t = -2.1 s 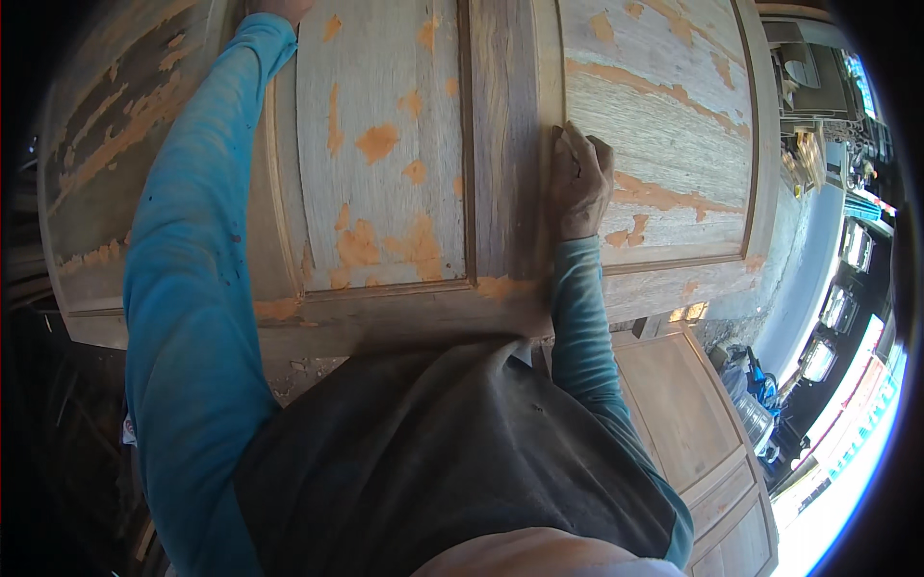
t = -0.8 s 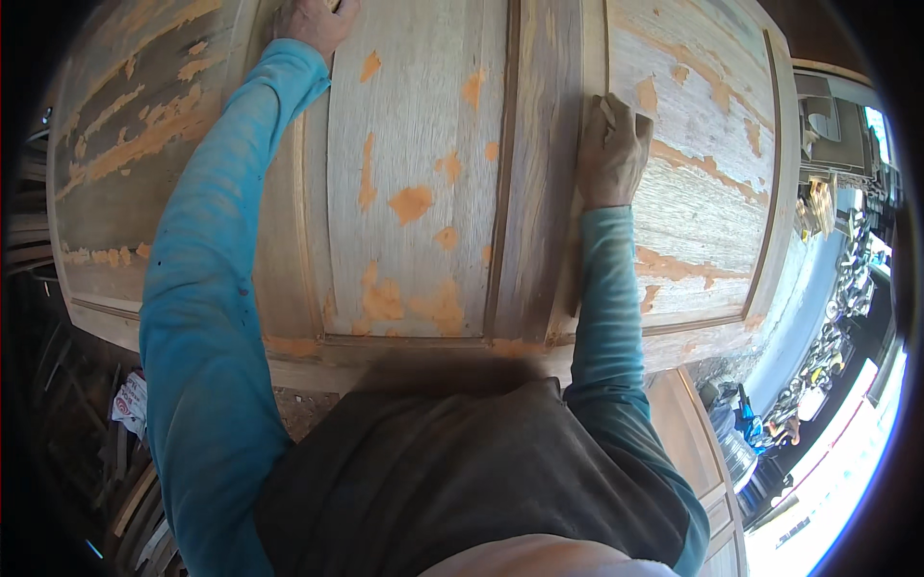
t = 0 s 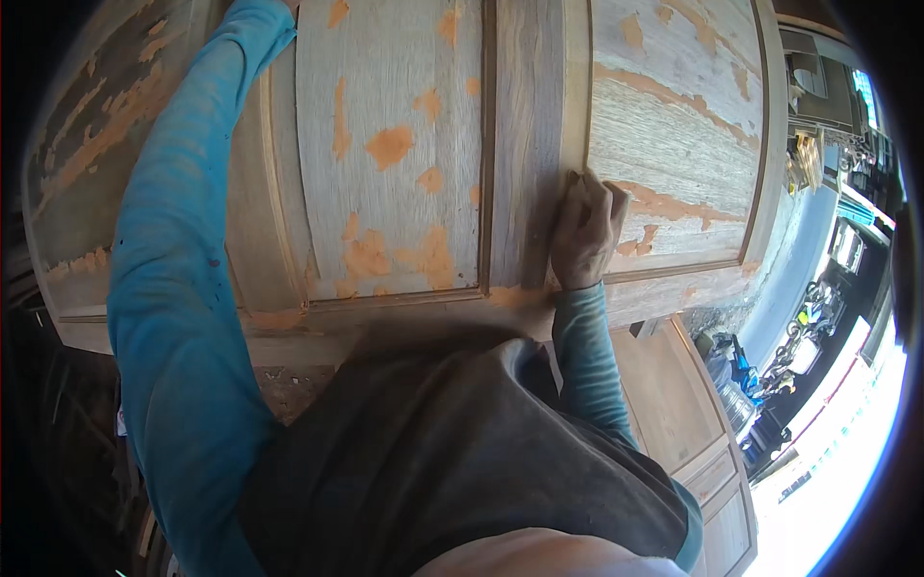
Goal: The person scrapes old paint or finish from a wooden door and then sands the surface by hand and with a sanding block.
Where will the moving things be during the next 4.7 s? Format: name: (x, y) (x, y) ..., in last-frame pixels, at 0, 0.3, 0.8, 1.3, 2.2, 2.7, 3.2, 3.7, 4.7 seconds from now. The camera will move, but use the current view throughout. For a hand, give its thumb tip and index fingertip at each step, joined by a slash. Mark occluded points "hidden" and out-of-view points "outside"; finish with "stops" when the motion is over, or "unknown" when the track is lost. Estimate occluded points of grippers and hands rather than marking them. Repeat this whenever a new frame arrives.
folded brown sandpaper: (616, 199) (618, 137) (611, 47) (604, 88) (592, 2) outside outside outside (600, 57)
right hand: (571, 186)/(585, 172) outside (562, 38)/(566, 29) (561, 82)/(562, 73) outside outside outside outside (556, 51)/(560, 36)

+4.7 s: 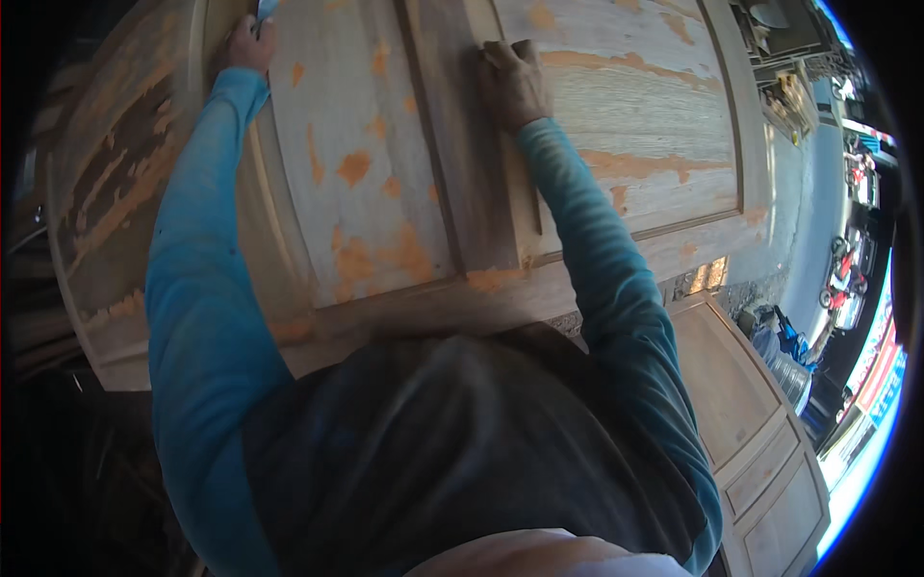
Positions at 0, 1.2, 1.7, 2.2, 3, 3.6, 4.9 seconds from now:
folded brown sandpaper: (523, 52) hidden hidden hidden (376, 273) (364, 277) (385, 288)
wooden-handled metal scraper: (264, 13) (267, 54) (150, 191) (161, 197) hidden hidden hidden
left hand: (270, 19)/(258, 22) (256, 69)/(250, 67) (152, 200)/(145, 195) (165, 207)/(155, 204) (160, 202)/(152, 209) (162, 200)/(146, 208) unknown
right hand: (483, 60)/(485, 47) (398, 284)/(386, 266) (394, 285)/(375, 275) (406, 292)/(384, 285) (390, 289)/(363, 290) (378, 288)/(356, 290) (392, 297)/(363, 301)

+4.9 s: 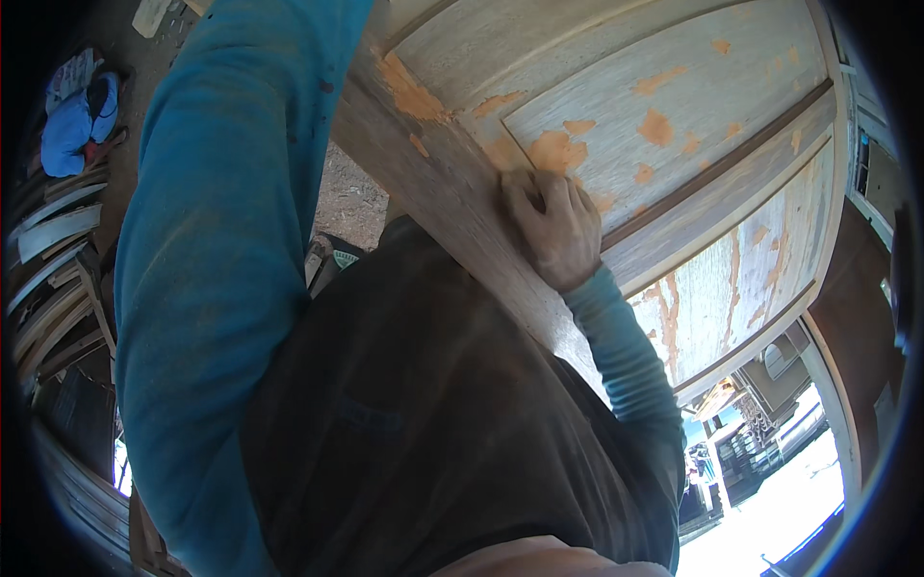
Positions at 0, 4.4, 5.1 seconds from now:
folded brown sandpaper: (536, 196) (558, 216) (524, 182)
right hand: (522, 204)/(503, 173) (525, 207)/(520, 185) (506, 190)/(498, 162)

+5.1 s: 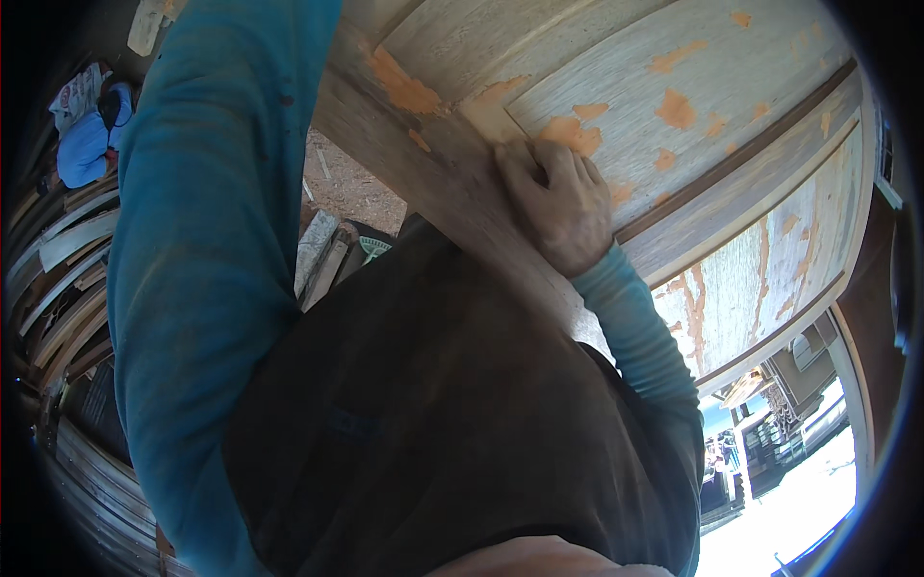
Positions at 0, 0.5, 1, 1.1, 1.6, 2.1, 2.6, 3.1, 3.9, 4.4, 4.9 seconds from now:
folded brown sandpaper: (537, 170) (561, 204) (738, 161) (748, 151) (696, 160) stops
wooden-handled metal scraper: hidden hidden hidden hidden (546, 269) (631, 280) (591, 288) (585, 302) (594, 304) (588, 289) (556, 219)
right hand: (516, 181)/(506, 152) (531, 196)/(518, 172) (693, 127)/(714, 114) (696, 137)/(734, 124) (570, 280)/(582, 264) (595, 238)/(608, 234) (588, 245)/(592, 231) (575, 254)/(580, 234) (579, 254)/(584, 235) (577, 246)/(577, 230) (538, 180)/(535, 152)

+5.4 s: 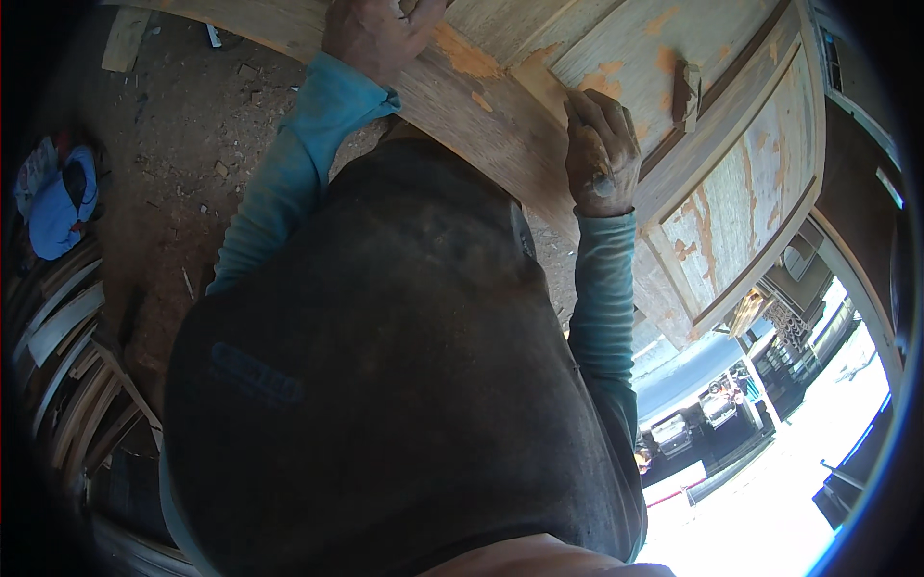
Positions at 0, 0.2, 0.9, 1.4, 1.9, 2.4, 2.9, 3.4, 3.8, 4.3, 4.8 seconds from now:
wooden-handled metal scraper: (596, 162) (598, 173) (596, 168) (606, 153) (596, 144) (578, 144) (600, 140) (613, 155) (589, 163) (617, 168) (622, 177)
left hand: outside outside outside outside outside outside outside outside outside outside (470, 1)/outside
right hand: (570, 121)/(570, 96) (559, 127)/(555, 113) (567, 125)/(567, 113) (565, 118)/(563, 111) (559, 116)/(557, 113) (546, 107)/(544, 100) (564, 109)/(559, 89) (575, 116)/(576, 101) (557, 118)/(555, 104) (575, 124)/(577, 112) (585, 129)/(582, 113)

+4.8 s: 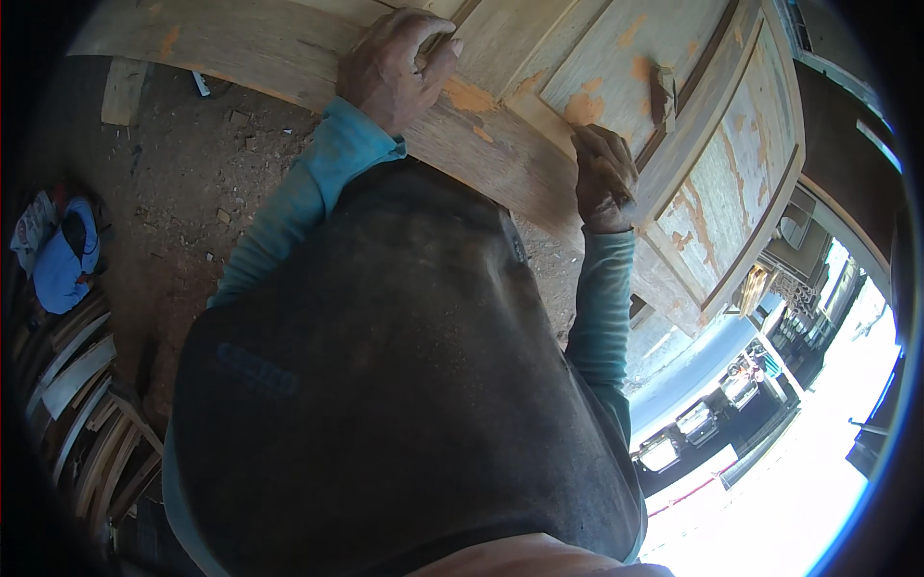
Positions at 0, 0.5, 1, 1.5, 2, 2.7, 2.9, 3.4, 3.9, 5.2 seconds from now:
folded brown sandpaper: (664, 98) (664, 98) (664, 98) (664, 98) (655, 73) (620, 45) (592, 82) (625, 41) (619, 43) (625, 38)
wooden-handled metal scraper: (614, 183) (594, 192) (588, 138) (398, 17) outside outside outside outside hidden hidden
left hand: (459, 42)/(452, 23) (450, 42)/(442, 27) (518, 127)/(532, 81) (426, 29)/(428, 24) outside unknown
right hand: (575, 144)/(570, 130) (567, 154)/(566, 141) (550, 136)/(553, 123) (674, 103)/(691, 94) (649, 78)/(659, 67) (572, 26)/(583, 28) (558, 42)/(566, 46) (577, 20)/(584, 26) (571, 27)/(581, 31) (576, 19)/(589, 19)

